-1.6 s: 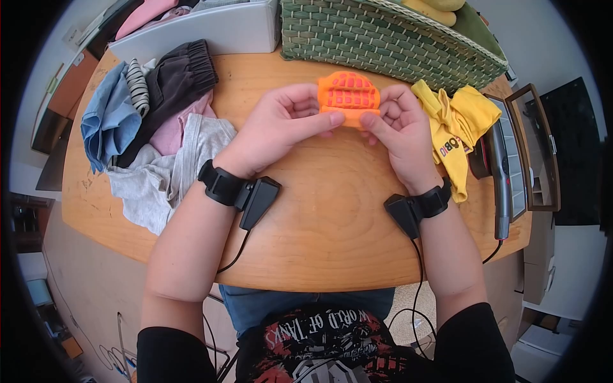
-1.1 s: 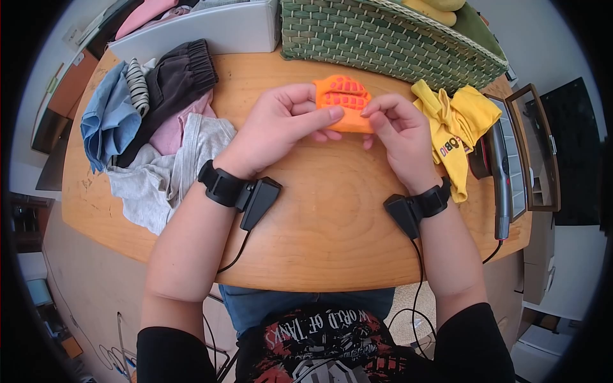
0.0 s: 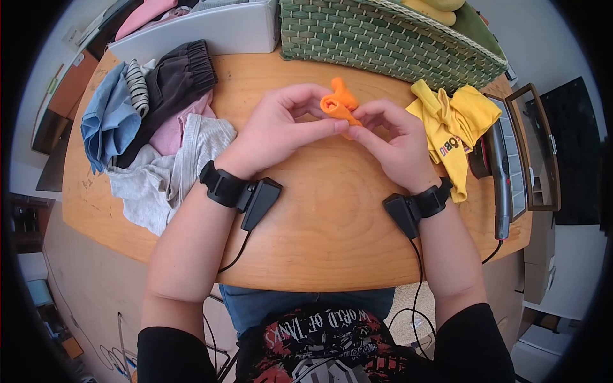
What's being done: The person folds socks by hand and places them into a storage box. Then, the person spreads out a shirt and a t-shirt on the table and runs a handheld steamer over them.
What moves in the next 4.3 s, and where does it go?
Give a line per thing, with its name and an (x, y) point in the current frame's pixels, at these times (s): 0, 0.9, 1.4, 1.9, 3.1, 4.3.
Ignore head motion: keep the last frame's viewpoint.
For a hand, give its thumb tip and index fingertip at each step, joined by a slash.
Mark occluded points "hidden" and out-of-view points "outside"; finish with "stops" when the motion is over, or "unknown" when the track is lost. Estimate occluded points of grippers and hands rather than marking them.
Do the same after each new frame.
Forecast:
orange grip sock: (341, 106) (343, 118) (347, 121) (338, 111) (358, 111) (355, 111)
left hand: (341, 124)/(345, 104) (337, 113)/(342, 104) (339, 117)/(343, 106) (331, 103)/(336, 96) (357, 143)/(342, 81) (345, 147)/(344, 85)
right hand: (351, 132)/(354, 115) (349, 136)/(352, 97) (349, 138)/(354, 106) (361, 119)/(363, 105) (358, 121)/(351, 107) (358, 121)/(350, 105)

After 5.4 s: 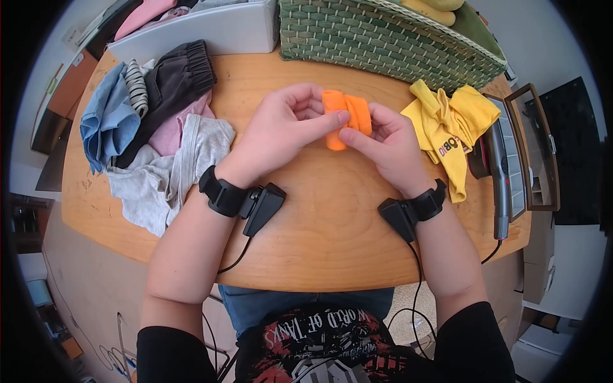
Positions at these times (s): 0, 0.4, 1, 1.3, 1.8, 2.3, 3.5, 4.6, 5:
orange grip sock: (347, 117) (346, 123) (345, 115) (350, 122) (353, 118) (348, 115) (355, 128) (356, 142) (361, 134)
left hand: (341, 116)/(339, 110) (339, 114)/(342, 112) (335, 105)/(343, 96) (337, 114)/(341, 110) (337, 101)/(346, 105) (334, 98)/(329, 94) (351, 137)/(336, 118) (353, 154)/(353, 104) (347, 117)/(356, 108)
right hand: (345, 132)/(339, 112) (353, 123)/(339, 119) (382, 110)/(350, 107) (375, 119)/(350, 107) (357, 138)/(353, 95) (344, 150)/(352, 86) (341, 167)/(350, 93) (349, 180)/(342, 111) (350, 172)/(353, 103)

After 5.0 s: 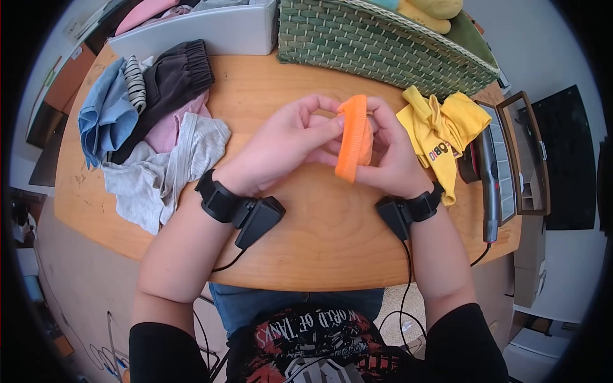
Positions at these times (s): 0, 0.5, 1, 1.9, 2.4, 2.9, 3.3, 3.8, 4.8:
orange grip sock: (354, 137) (349, 138) (363, 116) (340, 125) (349, 123) (346, 116) (346, 115) (342, 112) (339, 120)
left hand: (342, 120)/(350, 112) (339, 117)/(344, 131) (360, 137)/(360, 125) (337, 139)/(337, 122) (337, 146)/(343, 117) (327, 124)/(328, 110) (331, 118)/(334, 106) (327, 113)/(332, 101) (332, 130)/(339, 98)
right hand: (343, 174)/(347, 107) (338, 171)/(343, 108) (343, 148)/(359, 98) (381, 105)/(391, 84) (356, 138)/(361, 101) (355, 131)/(364, 110) (361, 115)/(362, 100) (356, 126)/(360, 98) (362, 116)/(357, 108)

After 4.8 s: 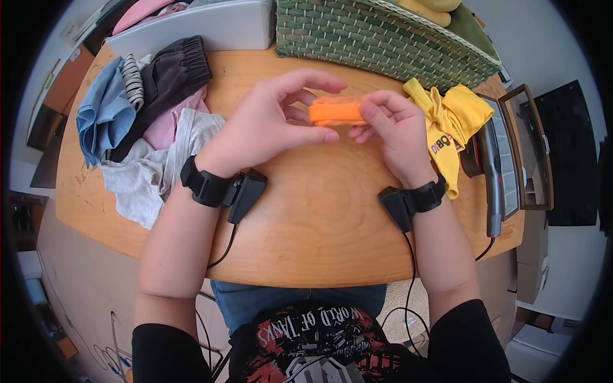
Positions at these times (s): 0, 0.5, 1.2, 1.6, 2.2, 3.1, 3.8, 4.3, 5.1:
left hand: (332, 122)/(337, 90) (331, 112)/(333, 94) (322, 101)/(332, 97) (324, 105)/(334, 93) (330, 107)/(335, 95) (320, 96)/(325, 94) (318, 109)/(319, 106) (314, 104)/(314, 105) (319, 101)/(324, 96)
right hand: (362, 108)/(356, 100) (358, 117)/(354, 96) (364, 108)/(359, 92) (356, 120)/(360, 88) (356, 116)/(359, 88) (368, 100)/(361, 89) (363, 105)/(358, 90) (360, 106)/(356, 92) (368, 99)/(357, 87)

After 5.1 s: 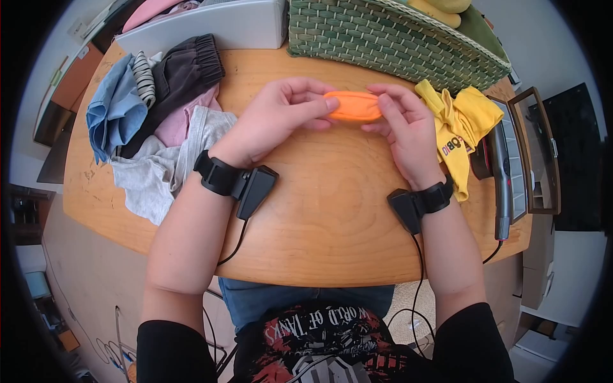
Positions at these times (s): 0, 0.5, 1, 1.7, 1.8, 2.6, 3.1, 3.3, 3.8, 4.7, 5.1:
orange grip sock: (352, 106) (350, 105) (352, 104) (349, 107) (347, 107) (275, 50) outside outside outside hidden hidden
left hand: (333, 101)/(338, 96) (333, 100)/(337, 94) (333, 98)/(337, 91) (346, 123)/(352, 89) (343, 124)/(348, 94) (264, 56)/(274, 53) outside outside outside outside (231, 233)/(243, 187)
right hand: (381, 100)/(370, 88) (377, 100)/(365, 90) (377, 102)/(367, 92) (372, 108)/(363, 88) (364, 117)/(362, 91) (369, 107)/(358, 103) (366, 114)/(357, 109) (365, 114)/(357, 109) (364, 118)/(356, 110) (364, 115)/(356, 113) (398, 99)/(393, 99)

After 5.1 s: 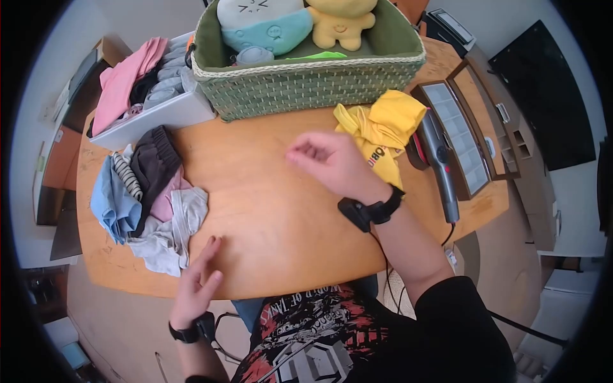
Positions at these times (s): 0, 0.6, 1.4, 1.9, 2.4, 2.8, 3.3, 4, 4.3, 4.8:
yellow grip sock: (397, 116) (409, 95) (318, 261) (300, 261) (273, 245) (285, 227) (289, 229) stops
left hand: (219, 271)/(218, 241) (232, 285)/(234, 265) (279, 287)/(280, 259) (264, 290)/(268, 281) (257, 277)/(254, 258) (270, 263)/(268, 240) (284, 292)/(283, 280) (283, 273)/(279, 268) stops
right hand: (295, 155)/(293, 155) (419, 104)/(419, 100) (350, 244)/(316, 220) (339, 231)/(329, 222) (336, 275)/(334, 270) (326, 276)/(316, 270) (319, 291)/(314, 279) (311, 271)/(310, 263) (312, 268)/(311, 262) (314, 267)/(312, 262)

